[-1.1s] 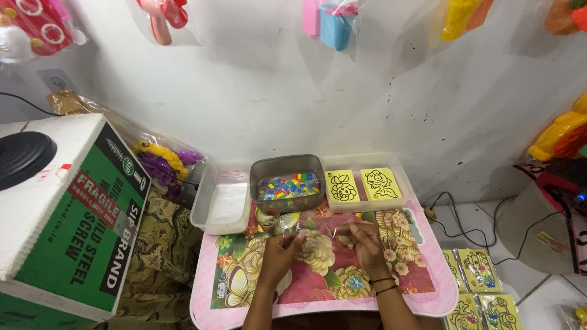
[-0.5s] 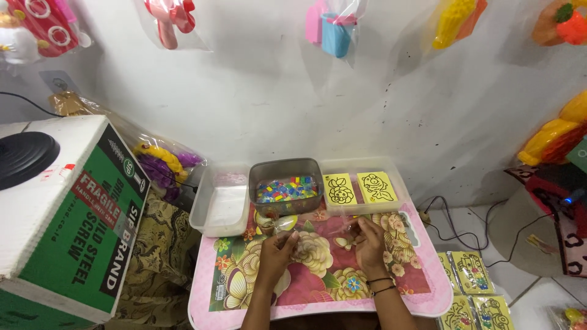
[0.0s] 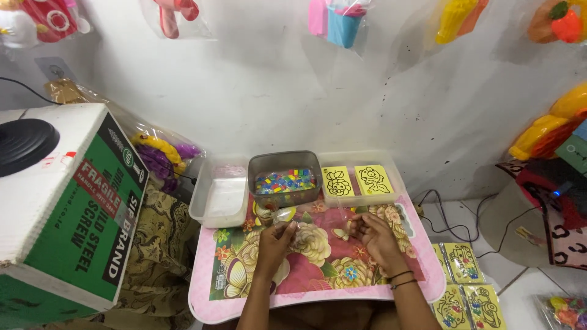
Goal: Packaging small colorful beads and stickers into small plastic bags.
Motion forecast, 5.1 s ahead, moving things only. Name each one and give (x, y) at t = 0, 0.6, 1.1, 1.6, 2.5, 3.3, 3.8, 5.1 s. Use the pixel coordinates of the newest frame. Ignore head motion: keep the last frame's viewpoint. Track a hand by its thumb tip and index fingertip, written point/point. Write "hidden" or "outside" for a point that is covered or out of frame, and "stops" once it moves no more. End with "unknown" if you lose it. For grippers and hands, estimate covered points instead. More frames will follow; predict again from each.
small clear plastic bag: (313, 220) (314, 219) (314, 218) (309, 212) (312, 209) (312, 206) (308, 208) (310, 212)
yellow fish sticker card: (373, 180) (373, 180) (373, 180) (373, 180) (373, 169) (370, 157) (367, 194) (361, 203)
right hand: (368, 217)/(358, 218) (377, 218)/(363, 218) (356, 216)/(345, 221) (368, 178)/(369, 173) (373, 180)/(375, 174) (387, 158)/(379, 150) (380, 205)/(389, 190) (378, 210)/(384, 201)

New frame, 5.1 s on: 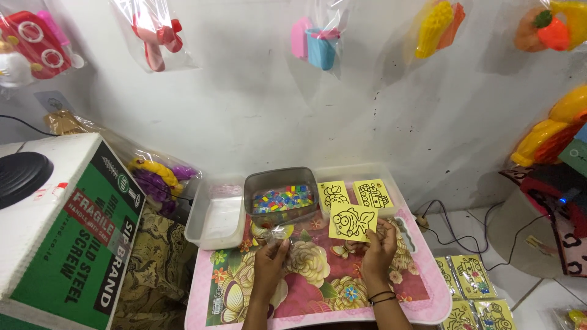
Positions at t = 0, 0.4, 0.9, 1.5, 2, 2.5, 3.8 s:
small clear plastic bag: (301, 235) (301, 234) (303, 235) (305, 236) (311, 240) (317, 242) (308, 251)
yellow fish sticker card: (352, 223) (349, 225) (345, 229) (333, 234) (328, 237) (321, 242) (301, 252)
right hand: (369, 230)/(375, 220) (366, 230)/(371, 220) (364, 228)/(365, 221) (337, 234)/(350, 222) (341, 233)/(348, 227) (343, 234)/(341, 231) (335, 248)/(327, 242)

